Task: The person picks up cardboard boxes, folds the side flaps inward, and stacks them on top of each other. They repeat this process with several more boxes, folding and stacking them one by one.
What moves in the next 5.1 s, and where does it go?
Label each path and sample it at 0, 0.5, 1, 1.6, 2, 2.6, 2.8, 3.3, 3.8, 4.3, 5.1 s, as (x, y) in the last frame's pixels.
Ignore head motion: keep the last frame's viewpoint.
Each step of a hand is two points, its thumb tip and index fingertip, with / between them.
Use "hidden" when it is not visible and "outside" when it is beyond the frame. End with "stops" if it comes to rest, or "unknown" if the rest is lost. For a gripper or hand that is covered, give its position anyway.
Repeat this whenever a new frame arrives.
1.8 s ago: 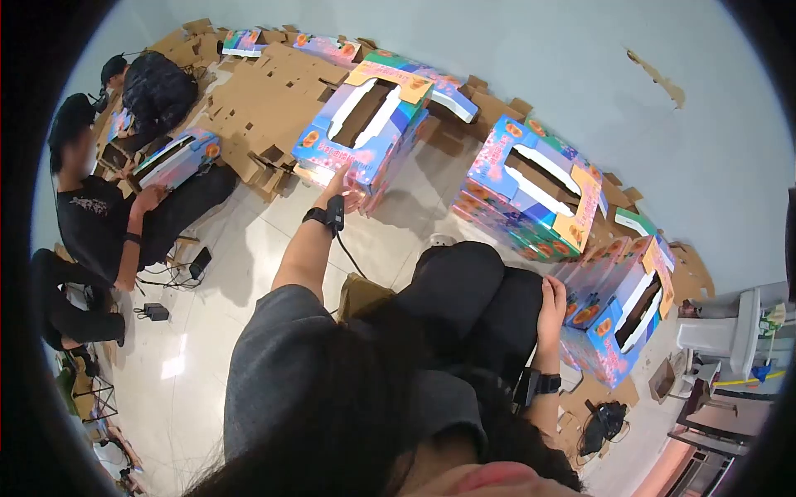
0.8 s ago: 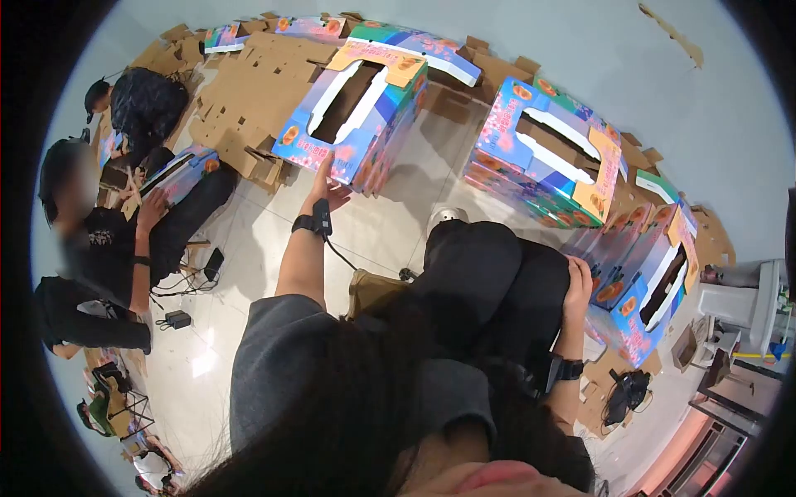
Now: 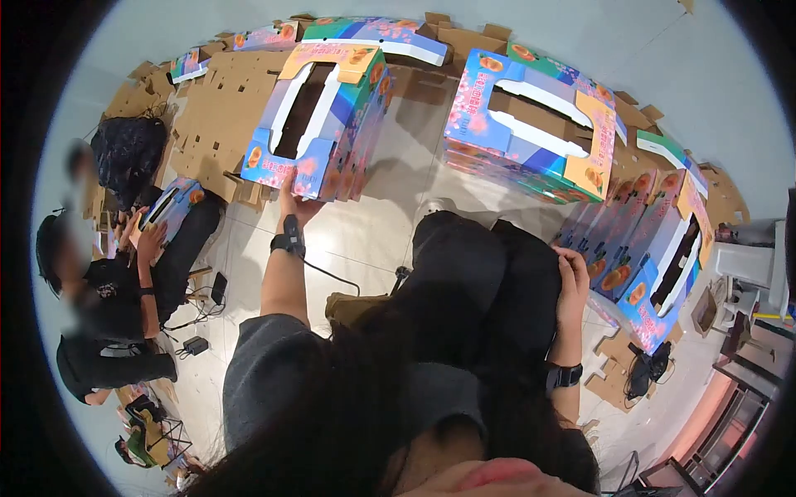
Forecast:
colorful peach-print cardboard box: (310, 114) (307, 110) (304, 102) (305, 114) (307, 117) (307, 132) (306, 136) (476, 107) (538, 135) (549, 97) (556, 97)
left hand: (290, 170)/(310, 172) (286, 174)/(305, 182) (278, 169)/(291, 167) (272, 188)/(288, 187) (273, 190)/(288, 192) (273, 197)/(294, 192) (275, 199)/(300, 194) (348, 179)/(373, 169) (454, 130)/(467, 129) (467, 109)/(455, 92) (367, 179)/(370, 184)
right hand: (563, 260)/(558, 251) (561, 261)/(557, 254) (566, 268)/(564, 262) (566, 276)/(565, 268) (563, 271)/(561, 263) (551, 189)/(546, 148) (551, 170)/(536, 143) (661, 196)/(631, 152) (634, 219)/(617, 208) (630, 171)/(618, 170) (551, 251)/(551, 242)

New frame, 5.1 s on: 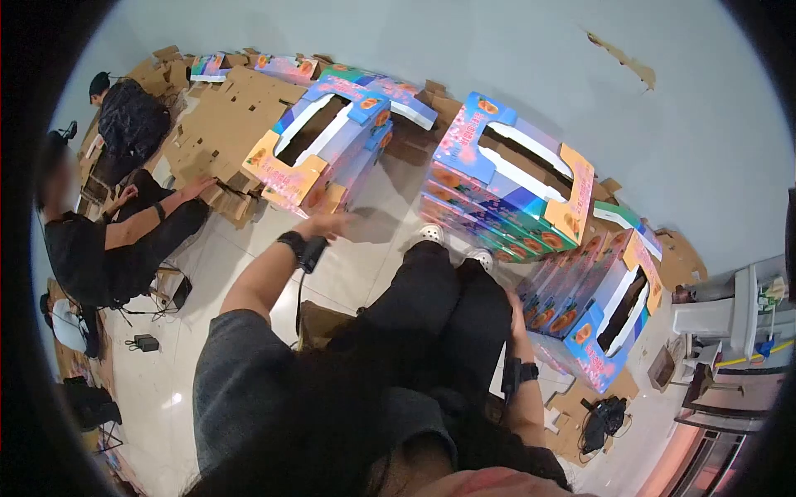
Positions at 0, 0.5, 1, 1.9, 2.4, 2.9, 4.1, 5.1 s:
colorful peach-print cardboard box: (316, 137) (313, 134) (314, 132) (441, 138) (506, 292) (530, 298) (640, 320) (640, 309)
left hand: (352, 211)/(352, 219) (292, 180)/(301, 194) (291, 171)/(308, 178) (305, 224)/(330, 211) (372, 302)/(382, 295) (379, 265)/(412, 266) (449, 309)/(455, 308) (447, 310)/(454, 311)
right hand: (504, 294)/(505, 288) (504, 328)/(499, 330) (497, 343)/(502, 346) (621, 294)/(602, 271) (605, 360)/(589, 342) (608, 365)/(607, 349) (626, 375)/(623, 360) (621, 374)/(618, 359)

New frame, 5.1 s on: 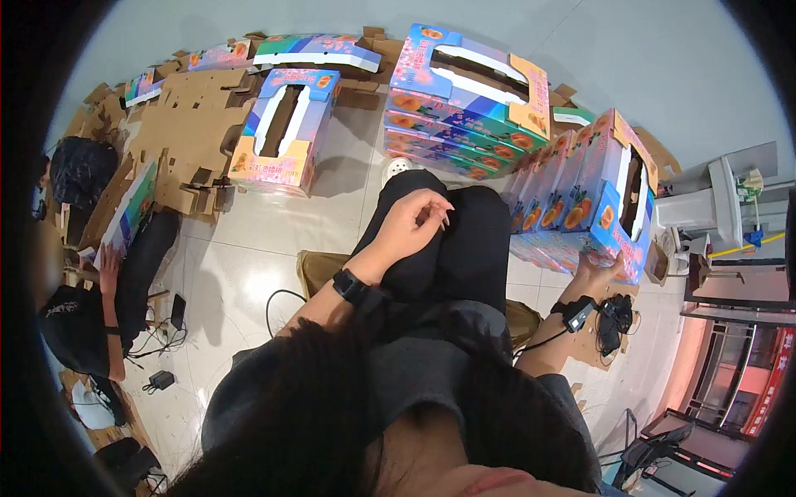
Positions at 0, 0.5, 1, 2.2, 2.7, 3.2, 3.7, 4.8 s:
colorful peach-print cardboard box: (282, 125) (282, 125) (282, 125) (285, 115) (239, 110) (322, 83) (435, 172) (436, 173)
left hand: (441, 210)/(448, 209) (442, 212)/(448, 211) (417, 194)/(422, 185) (310, 155)/(278, 128) (273, 154)/(231, 133) (301, 214)/(277, 135) (353, 265)/(384, 223) (314, 220)/(314, 200)
right hand: (621, 252)/(614, 240) (621, 246)/(615, 242) (620, 243)/(625, 264) (474, 178)/(479, 168) (482, 191)/(488, 182) (512, 191)/(521, 162) (527, 262)/(533, 218) (535, 245)/(535, 213)

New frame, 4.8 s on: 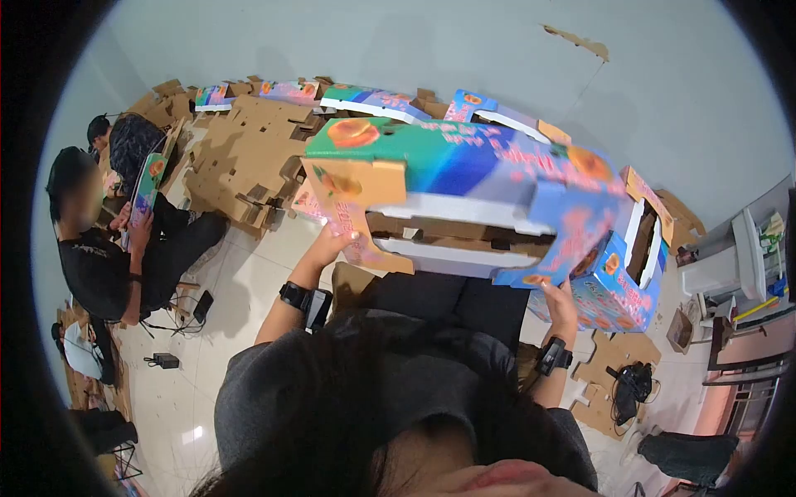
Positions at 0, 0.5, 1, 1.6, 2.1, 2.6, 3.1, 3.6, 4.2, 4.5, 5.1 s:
colorful peach-print cardboard box: (460, 211) (406, 145) (430, 109) (519, 149) (456, 185) (473, 189) (483, 144) (492, 129) (517, 124) stops
left hand: (355, 231)/(358, 218) (321, 209)/(340, 205) (411, 233)/(423, 217) (371, 178)/(405, 165) (348, 174)/(390, 177) (408, 183)/(425, 189) (438, 160)/(446, 162) (394, 134)/(391, 132) (455, 128)/(441, 112) (461, 136)/(442, 119) (430, 179)/(419, 155)
right hand: (543, 283)/(547, 257) (465, 235)/(502, 204) (438, 254)/(461, 218) (563, 250)/(548, 229) (562, 237)/(549, 225) (584, 250)/(570, 225) (528, 236)/(542, 218) (561, 192)/(558, 186) (588, 165)/(578, 161) (590, 169)/(581, 167) (572, 188)/(577, 185)

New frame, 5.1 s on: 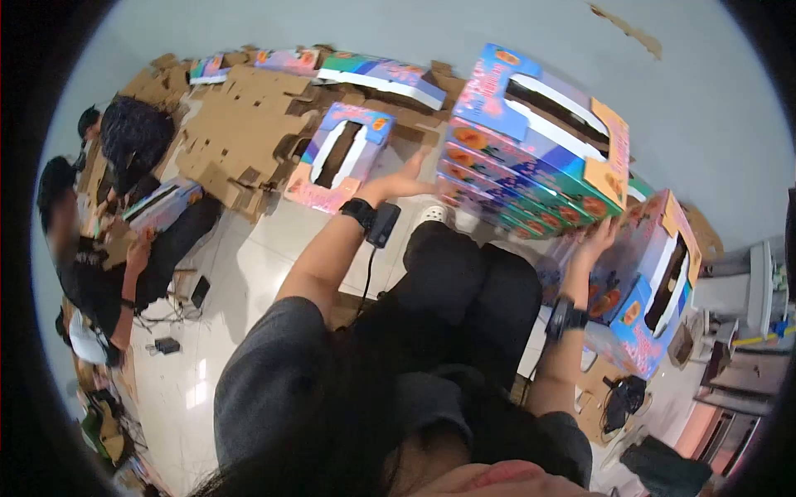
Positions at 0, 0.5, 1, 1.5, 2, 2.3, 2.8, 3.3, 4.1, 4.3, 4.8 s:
colorful peach-print cardboard box: (340, 155) (340, 155) (341, 154) (336, 173) (323, 197) (329, 199) (319, 232) (331, 259) (337, 148) stops
left hand: (438, 186)/(427, 151) (333, 201)/(326, 201) (357, 196)/(341, 179) (347, 220)/(321, 196) (328, 254)/(309, 226) (333, 256)/(310, 225) (321, 296)/(303, 261) (335, 306)/(324, 296) (350, 192)/(329, 173) (357, 181)/(333, 167) (356, 172)/(328, 159)
right hand: (607, 217)/(611, 210) (512, 279)/(530, 258) (523, 270)/(529, 253) (519, 264)/(526, 248) (518, 264)/(525, 247) (522, 269)/(529, 251) (525, 277)/(531, 260) (522, 272)/(527, 255) (530, 257)/(536, 248) stops

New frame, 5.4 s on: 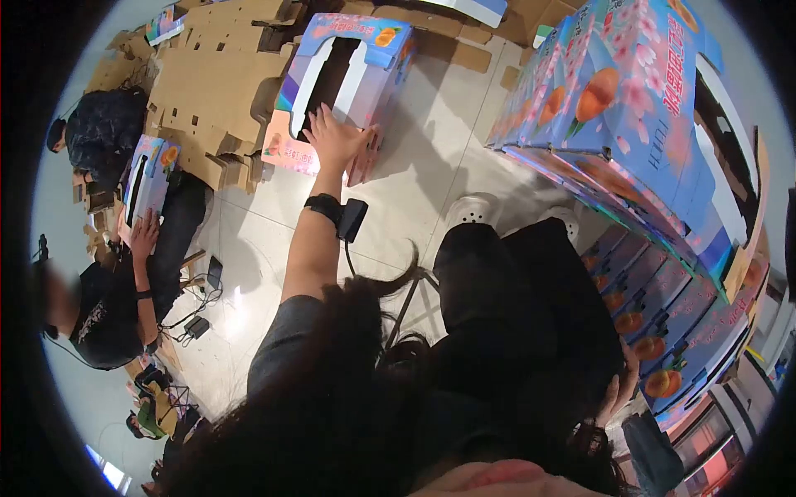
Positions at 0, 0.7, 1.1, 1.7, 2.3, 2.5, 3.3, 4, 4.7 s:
colorful peach-print cardboard box: (333, 87) (331, 94) (333, 95) (349, 164) (352, 169) (364, 177) hidden hidden (396, 28)
colorful peach-print cardboard box: hidden (372, 151) (371, 152) (370, 153) (372, 157) (383, 169) hidden hidden hidden
colorful peach-print cardboard box: (147, 186) (147, 186) (147, 186) (310, 96) (316, 97) (328, 105) (337, 80) (325, 72) (310, 71)
left hand: (373, 128)/(331, 105) (374, 175)/(363, 175) (373, 164)/(371, 170) (373, 146)/(385, 154) (379, 140)/(384, 155) (384, 147)/(392, 159) (491, 172)/(485, 161) (370, 119)/(344, 50) (369, 85)/(330, 38)
right hand: (617, 378)/(626, 347) (620, 368)/(622, 337) (622, 370)/(622, 339) (627, 386)/(625, 354) (631, 379)/(629, 349) (670, 372)/(661, 340) unknown

